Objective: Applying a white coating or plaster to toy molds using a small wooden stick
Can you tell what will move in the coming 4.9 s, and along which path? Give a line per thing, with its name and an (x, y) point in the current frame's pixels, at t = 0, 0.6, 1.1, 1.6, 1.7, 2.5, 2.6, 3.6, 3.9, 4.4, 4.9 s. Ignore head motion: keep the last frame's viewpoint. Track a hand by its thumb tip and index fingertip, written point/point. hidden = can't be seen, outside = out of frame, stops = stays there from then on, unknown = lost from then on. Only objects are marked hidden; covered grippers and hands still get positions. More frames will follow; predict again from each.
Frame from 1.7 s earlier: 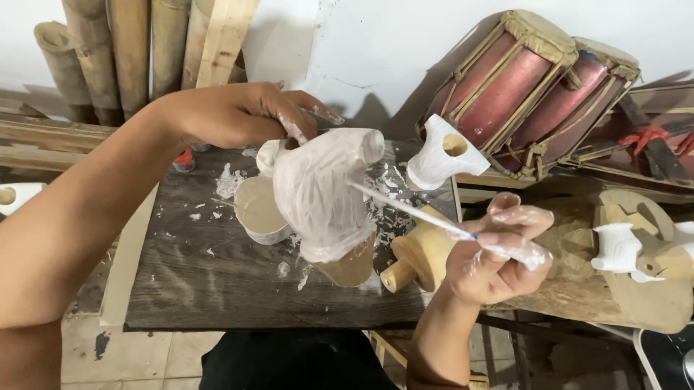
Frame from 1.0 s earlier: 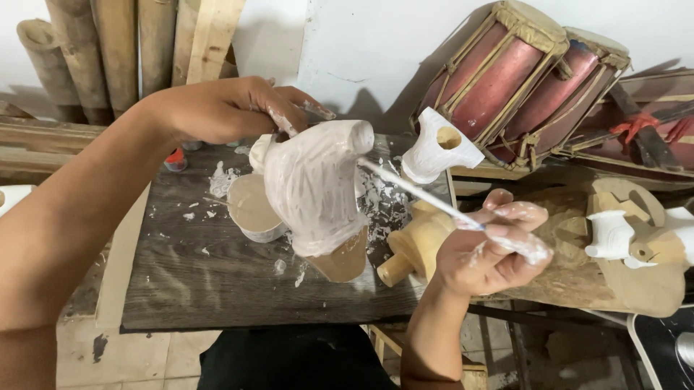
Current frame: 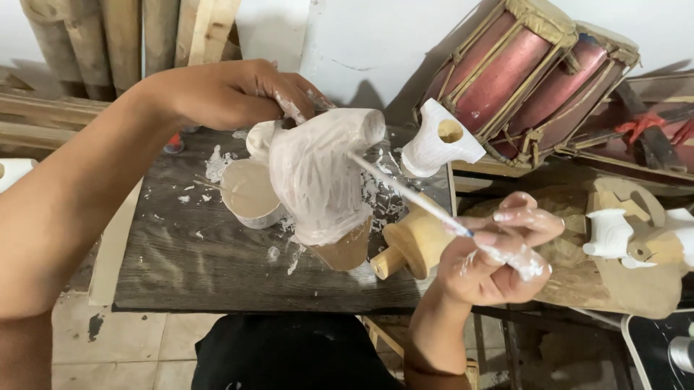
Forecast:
thin paintbrush: (415, 198) (404, 235) (427, 216) (435, 216) (430, 213) (441, 206) (455, 204) (447, 222) (406, 212) (364, 223) (357, 212)
white-coated wooden puppet torso: (322, 182) (330, 193) (332, 196) (331, 196) (331, 199) (337, 199) (336, 202) (353, 162) (349, 164) (359, 170) (353, 166)
left hand: (298, 115)/(320, 149) (293, 122)/(328, 149) (296, 124)/(327, 151) (290, 123)/(324, 149) (290, 123)/(321, 150) (310, 125)/(338, 160) (311, 128)/(339, 164) (373, 123)/(374, 124) (426, 146)/(386, 150) (448, 142)/(391, 150) (453, 143)/(387, 143)
right hand: (492, 255)/(497, 244) (486, 256)/(482, 249) (511, 232)/(505, 225) (516, 223)/(504, 221) (510, 214)/(505, 215) (522, 228)/(513, 229) (529, 234)/(527, 232) (503, 257)/(504, 248) (455, 255)/(457, 249) (387, 269)/(395, 250) (376, 240)/(389, 243)

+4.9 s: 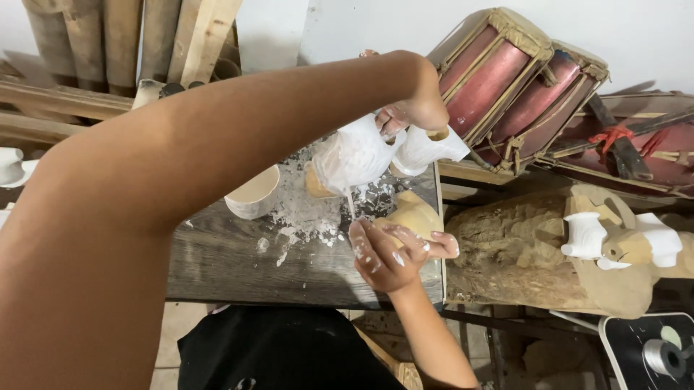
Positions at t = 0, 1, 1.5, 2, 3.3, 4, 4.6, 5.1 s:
thin paintbrush: (351, 206) (331, 193) (362, 182) (379, 191) (388, 217) (465, 218) (472, 224) (461, 219)
white-coated wooden puppet torso: (350, 156) (348, 147) (347, 149) (345, 144) (355, 155) (369, 131) (376, 110) (370, 124)
left hand: (445, 134)/(382, 137) (427, 110)/(380, 122) (425, 120)/(368, 127) (420, 98)/(379, 115) (426, 95)/(375, 135) (440, 66)/(405, 78) (432, 35)/(389, 84) (412, 74)/(385, 100)
right hand: (369, 234)/(381, 235) (332, 222)/(336, 220) (384, 251)/(380, 226) (386, 253)/(404, 228) (425, 260)/(417, 253) (517, 253)/(508, 253) (518, 259)/(511, 256) (508, 252)/(499, 251)

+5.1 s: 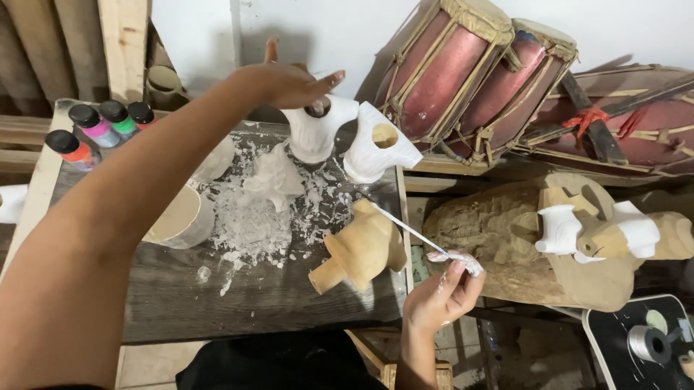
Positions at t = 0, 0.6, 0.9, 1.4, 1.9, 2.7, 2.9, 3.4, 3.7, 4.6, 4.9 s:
thin paintbrush: (412, 231) (404, 235) (403, 237) (392, 234) (391, 236) (407, 246) (415, 247) (430, 239) (438, 235) (346, 242) (326, 239)
white-coated wooden puppet torso: (317, 128) (310, 135) (310, 138) (311, 139) (300, 121) stops
white-coated wooden puppet torso: (376, 147) (376, 147) (376, 147) (376, 147) (371, 163) (373, 160) (373, 160) (384, 169) (385, 196) (285, 205) (280, 195)
left hand: (344, 74)/(327, 100) (348, 96)/(311, 122) (352, 99)/(299, 135) (361, 101)/(312, 133) (414, 142)/(379, 147) (430, 141)/(370, 151) (429, 138)/(357, 156) (439, 140)/(369, 162) (444, 185)/(357, 197) (285, 201)/(235, 231) (282, 201)/(234, 229)
right hand: (462, 266)/(454, 264) (450, 265)/(445, 260) (451, 268)/(443, 267) (442, 263)/(433, 260) (441, 263)/(436, 258) (455, 277)/(446, 274) (462, 278)/(450, 275) (477, 273)/(472, 266) (490, 272)/(487, 266) (402, 240)/(394, 238) (376, 237)/(369, 235)

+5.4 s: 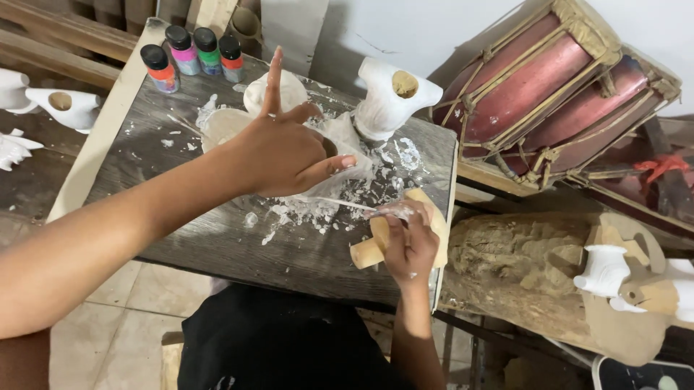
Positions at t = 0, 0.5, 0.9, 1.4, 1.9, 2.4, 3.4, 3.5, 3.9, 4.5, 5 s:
thin paintbrush: (352, 205) (348, 212) (351, 216) (339, 219) (317, 216) (303, 214) (316, 200) (318, 203) (346, 208) (347, 217) (332, 213)
white-coated wooden puppet torso: (343, 157) (334, 161) (333, 164) (317, 167) (317, 167) (317, 167) (317, 167) (317, 167) (317, 167) (328, 170) (328, 172)
left hand: (353, 163)/(289, 185) (337, 164)/(274, 182) (334, 163)/(279, 175) (268, 138)/(279, 129) (203, 120)/(201, 122) (201, 122)/(191, 123) (202, 127)/(222, 115) (208, 130)/(232, 125) (248, 141)/(265, 144) (292, 163)/(313, 171) (300, 163)/(312, 175)
right hand: (394, 217)/(390, 211) (393, 226)/(386, 219) (386, 236)/(379, 230) (373, 242)/(369, 235) (343, 245)/(343, 240) (324, 242)/(325, 240) (345, 229)/(344, 220) (349, 235)/(346, 230) (379, 233)/(373, 225) (382, 233)/(375, 236) (359, 227)/(351, 226)

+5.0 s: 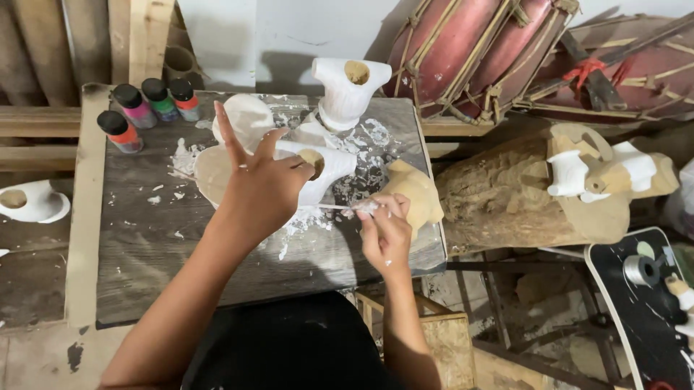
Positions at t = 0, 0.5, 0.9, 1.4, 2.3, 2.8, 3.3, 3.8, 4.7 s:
thin paintbrush: (336, 207) (366, 201) (366, 192) (372, 189) (374, 199) (376, 191) (362, 206) (356, 209) (341, 212)
left hand: (295, 173)/(308, 180) (292, 177)/(304, 178) (273, 189)/(306, 182) (272, 190)/(307, 177) (271, 193)/(312, 174) (265, 194)/(309, 176) (266, 200)/(311, 178) (273, 203)/(310, 181) (272, 204)/(311, 162)
right hand: (365, 211)/(357, 212) (397, 203)/(386, 203) (399, 196)/(390, 196) (400, 205)/(390, 202) (401, 218)/(395, 211) (411, 217)/(410, 211) (387, 215)/(381, 213) (385, 218)/(383, 220) (374, 220)/(383, 217)

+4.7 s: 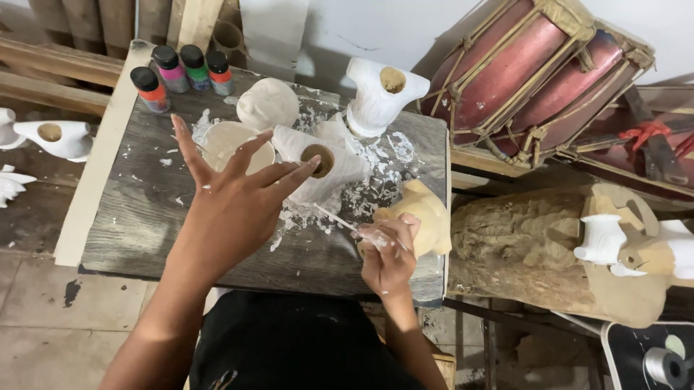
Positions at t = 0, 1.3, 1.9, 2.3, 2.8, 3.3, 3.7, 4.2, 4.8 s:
thin paintbrush: (342, 222) (336, 223) (303, 222) (317, 224) (294, 219) (323, 235) (303, 220) (295, 215) (320, 232)
left hand: (271, 196)/(319, 162) (242, 182)/(270, 172) (210, 164)/(241, 170) (187, 158)/(229, 160) (194, 156)/(222, 159) (188, 160)/(213, 162) (193, 162)/(219, 163) (185, 156)/(216, 158) (197, 155)/(225, 158)
right hand: (375, 239)/(383, 238) (364, 256)/(363, 250) (323, 254)/(322, 248) (333, 262)/(340, 264) (309, 256)/(308, 253) (335, 265)/(331, 266) (323, 251)/(323, 251) (304, 236)/(303, 239) (332, 264)/(329, 269)

